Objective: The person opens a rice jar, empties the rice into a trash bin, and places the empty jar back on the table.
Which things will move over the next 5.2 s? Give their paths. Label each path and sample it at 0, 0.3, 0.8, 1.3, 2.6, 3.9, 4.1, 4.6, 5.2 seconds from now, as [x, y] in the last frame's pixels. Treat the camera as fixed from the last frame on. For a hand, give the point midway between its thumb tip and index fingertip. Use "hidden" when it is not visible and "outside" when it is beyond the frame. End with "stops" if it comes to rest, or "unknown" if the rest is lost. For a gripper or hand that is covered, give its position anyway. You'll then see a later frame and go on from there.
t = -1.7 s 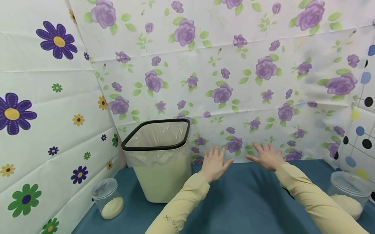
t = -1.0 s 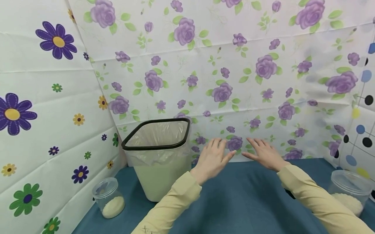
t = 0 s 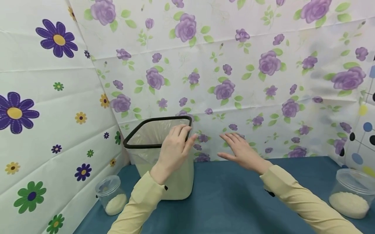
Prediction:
pale green trash bin with black rim and liner: [157, 157] [157, 157] [157, 157] [157, 157] [180, 155] [193, 155] [195, 155] [204, 156] [216, 156]
left hand: [191, 132] [173, 131] [141, 132] [133, 134] [151, 137] [163, 139] [165, 140] [175, 140] [188, 139]
right hand: [217, 144] [203, 140] [184, 141] [175, 144] [192, 140] [214, 137] [216, 137] [227, 136] [242, 134]

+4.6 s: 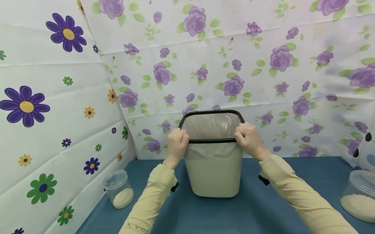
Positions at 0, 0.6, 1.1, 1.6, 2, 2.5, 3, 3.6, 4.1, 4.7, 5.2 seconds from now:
pale green trash bin with black rim and liner: [213, 154] [225, 154] [232, 151] [235, 149] stops
left hand: [182, 137] [196, 136] [205, 134] [209, 132] [210, 132] [210, 131] [213, 129] [200, 127] [190, 136] [160, 151] [127, 166]
right hand: [236, 134] [252, 132] [261, 129] [264, 127] stops

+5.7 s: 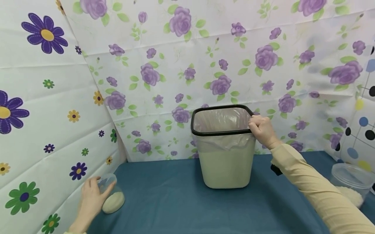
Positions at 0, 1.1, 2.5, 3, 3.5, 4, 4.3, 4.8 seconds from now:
small clear rice jar: [112, 196] [111, 196] [117, 194] [126, 190] [137, 188] [149, 186] [157, 187] [171, 184]
clear plastic jar lid: [107, 182] [104, 184] [112, 180] [122, 176] [134, 173] [149, 173] [157, 173] [172, 170]
left hand: [108, 179] [101, 189] [111, 185] [123, 182] [134, 179] [149, 178] [156, 179] [171, 177]

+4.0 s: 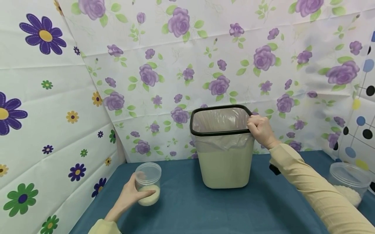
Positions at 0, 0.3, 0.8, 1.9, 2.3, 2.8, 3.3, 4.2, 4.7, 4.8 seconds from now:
small clear rice jar: [148, 187] [156, 187] [170, 185] [192, 184] [197, 184] [200, 184] [204, 184] [209, 182] [212, 180] [213, 180]
clear plastic jar lid: [148, 173] [156, 173] [172, 170] [196, 171] [201, 171] [205, 172] [210, 171] [217, 172] [222, 172] [223, 172]
left hand: [148, 179] [156, 179] [170, 177] [192, 177] [196, 178] [199, 178] [205, 177] [209, 177] [212, 177] [213, 177]
right hand: [249, 125] [249, 124] [249, 125] [248, 125] [242, 123] [246, 117] [246, 120] [224, 147] [216, 160] [214, 163]

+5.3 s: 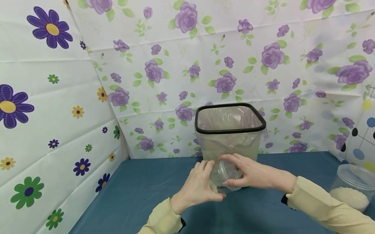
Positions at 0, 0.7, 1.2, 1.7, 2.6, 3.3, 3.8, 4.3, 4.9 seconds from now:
small clear rice jar: [218, 180] [216, 189] [216, 191] [218, 185] [219, 184] [217, 188] [216, 191] [216, 195] [216, 191]
clear plastic jar lid: [230, 174] [231, 182] [232, 185] [231, 178] [233, 179] [233, 182] [232, 185] [232, 189] [231, 184]
left hand: [218, 177] [219, 184] [220, 185] [218, 182] [219, 181] [220, 184] stops
right hand: [219, 168] [221, 181] [224, 183] [222, 168] [221, 169] [220, 176] [220, 182] [222, 187] [223, 174]

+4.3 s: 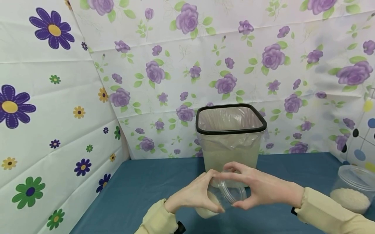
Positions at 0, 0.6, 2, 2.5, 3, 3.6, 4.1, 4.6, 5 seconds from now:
right hand: [223, 187] [224, 175] [222, 177] [223, 184] [225, 186] [224, 172] [225, 169] [223, 177] [223, 182]

